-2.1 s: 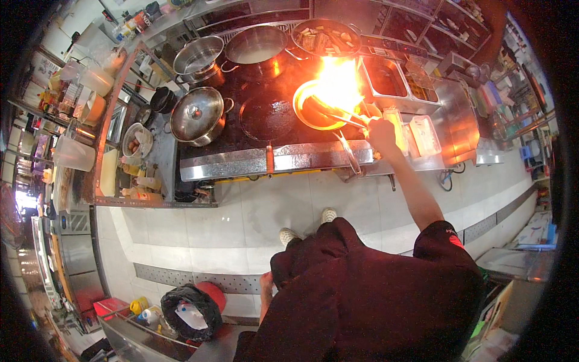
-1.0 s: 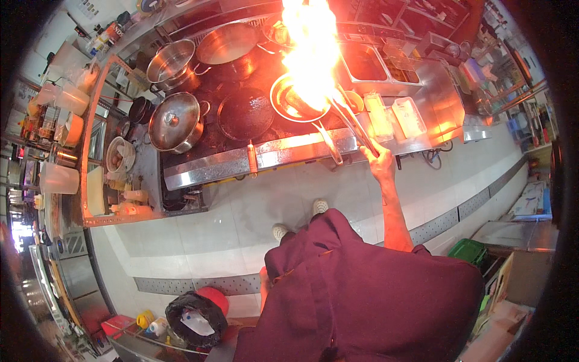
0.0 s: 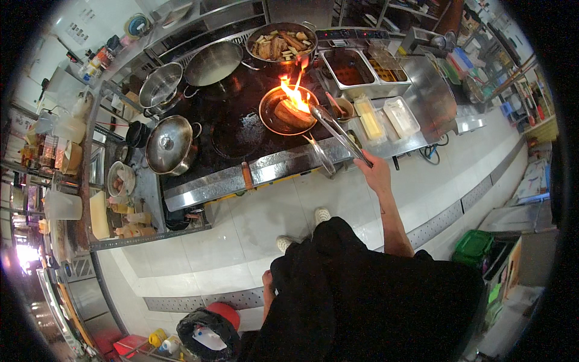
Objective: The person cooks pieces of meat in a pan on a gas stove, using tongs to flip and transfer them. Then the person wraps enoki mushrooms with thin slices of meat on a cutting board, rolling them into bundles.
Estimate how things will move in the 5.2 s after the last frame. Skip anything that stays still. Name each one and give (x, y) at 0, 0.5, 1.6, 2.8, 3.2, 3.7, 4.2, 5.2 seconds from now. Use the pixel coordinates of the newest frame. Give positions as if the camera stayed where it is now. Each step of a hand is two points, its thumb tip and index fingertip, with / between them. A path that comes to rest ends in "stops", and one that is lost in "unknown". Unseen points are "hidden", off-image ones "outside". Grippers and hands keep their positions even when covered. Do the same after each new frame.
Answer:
metal tongs: (340, 135) (335, 50) (312, 38) (327, 127) (334, 117) (329, 124) (323, 128) (328, 125)
left hand: (273, 269)/(271, 269) (276, 275)/(276, 278) (285, 278)/(286, 279) (277, 281)/(276, 283) (266, 276)/(265, 277) (276, 283)/(275, 284) (268, 265)/(268, 267) (320, 156)/(323, 161)
right hand: (355, 161)/(363, 150) (352, 63)/(356, 58) (324, 32)/(319, 27) (344, 143)/(348, 127) (340, 123)/(345, 119) (331, 133)/(335, 129) (332, 140)/(338, 137) (337, 142)/(345, 133)

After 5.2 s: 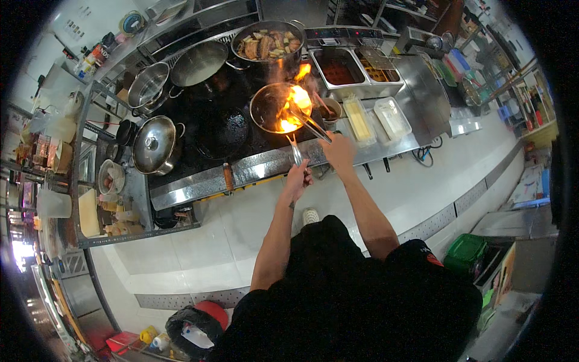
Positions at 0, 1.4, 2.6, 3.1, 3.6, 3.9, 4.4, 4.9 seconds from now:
metal tongs: (312, 126) (308, 134) (297, 127) (334, 126) (318, 114) (312, 121) (321, 122) (298, 100)
seared slab of pork belly: hidden (283, 117) (282, 108) (307, 97) (293, 100) (287, 106) stops
left hand: (304, 157)/(307, 162) (242, 252)/(247, 248) (254, 257)/(253, 257) (268, 292)/(270, 293) (258, 273)/(258, 274) (259, 281)/(261, 282) (263, 281)/(264, 279) (254, 278)/(254, 278)
right hand: (321, 143)/(330, 134) (318, 155)/(329, 150) (310, 144)/(320, 130) (349, 137)/(339, 139) (340, 132)/(339, 133) (327, 138)/(331, 122) (338, 140)/(346, 128) (318, 106)/(320, 97)

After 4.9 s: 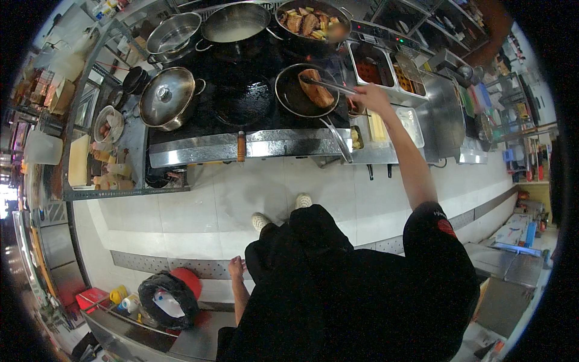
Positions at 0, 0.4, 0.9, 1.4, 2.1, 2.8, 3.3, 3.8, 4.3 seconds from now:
metal tongs: (331, 86) (328, 87) (335, 101) (332, 101) (334, 98) (336, 98) (335, 98) (348, 93) (329, 118)
seared slab of pork belly: (316, 89) (307, 74) (311, 82) (308, 84) (312, 84) (314, 84) (313, 85) (328, 73) (315, 92)
left hand: (240, 256)/(239, 255) (247, 265)/(248, 265) (243, 257)/(240, 257) (247, 263)/(247, 262) (246, 258)/(247, 258) stops
right hand: (350, 98)/(352, 90) (343, 112)/(348, 100) (348, 128)/(354, 116) (348, 127)/(354, 114) (350, 128)/(351, 121) (352, 128)/(352, 122) (350, 128)/(351, 121) (357, 123)/(363, 112) (339, 141)/(345, 126)

